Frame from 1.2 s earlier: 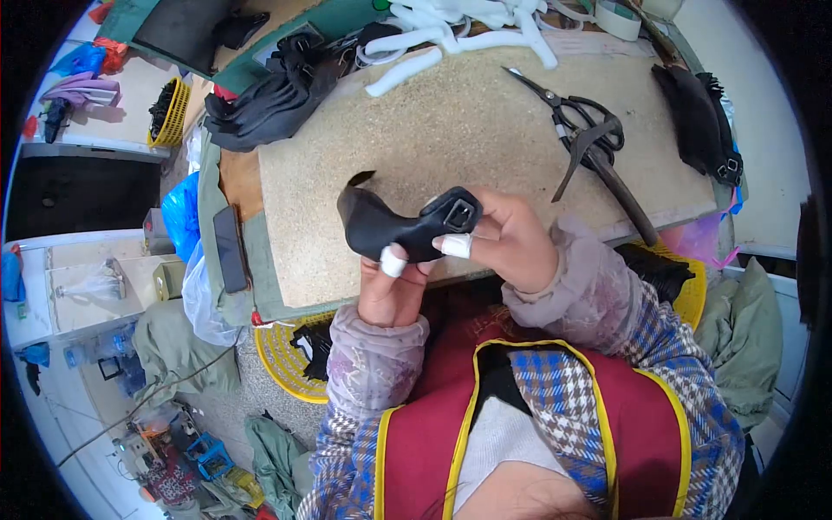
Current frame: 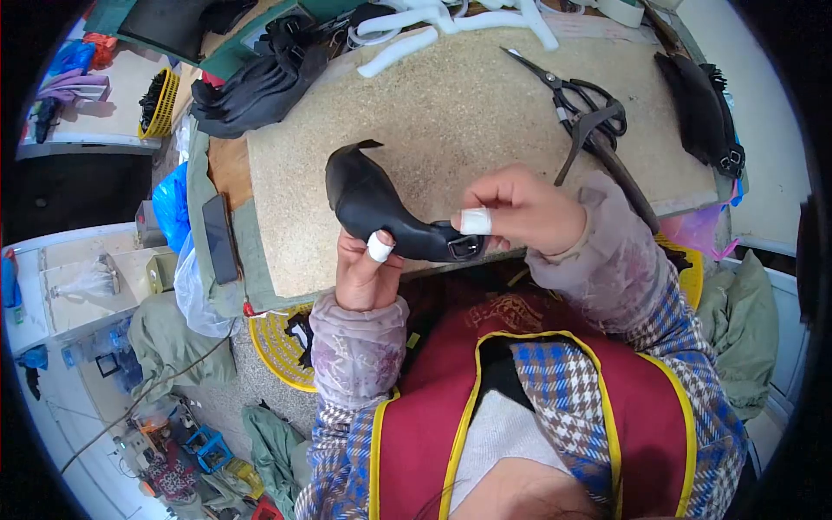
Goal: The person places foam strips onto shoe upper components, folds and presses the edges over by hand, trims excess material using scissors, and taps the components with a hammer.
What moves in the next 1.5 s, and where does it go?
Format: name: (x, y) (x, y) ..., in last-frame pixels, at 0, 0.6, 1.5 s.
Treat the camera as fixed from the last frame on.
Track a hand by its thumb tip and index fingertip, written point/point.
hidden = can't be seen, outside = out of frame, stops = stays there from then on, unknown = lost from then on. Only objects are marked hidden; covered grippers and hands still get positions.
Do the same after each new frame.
left hand: (376, 237)/(374, 204) (376, 248)/(367, 214) (361, 218)/(359, 202)
right hand: (460, 225)/(462, 237) (469, 226)/(461, 236) (467, 257)/(442, 234)

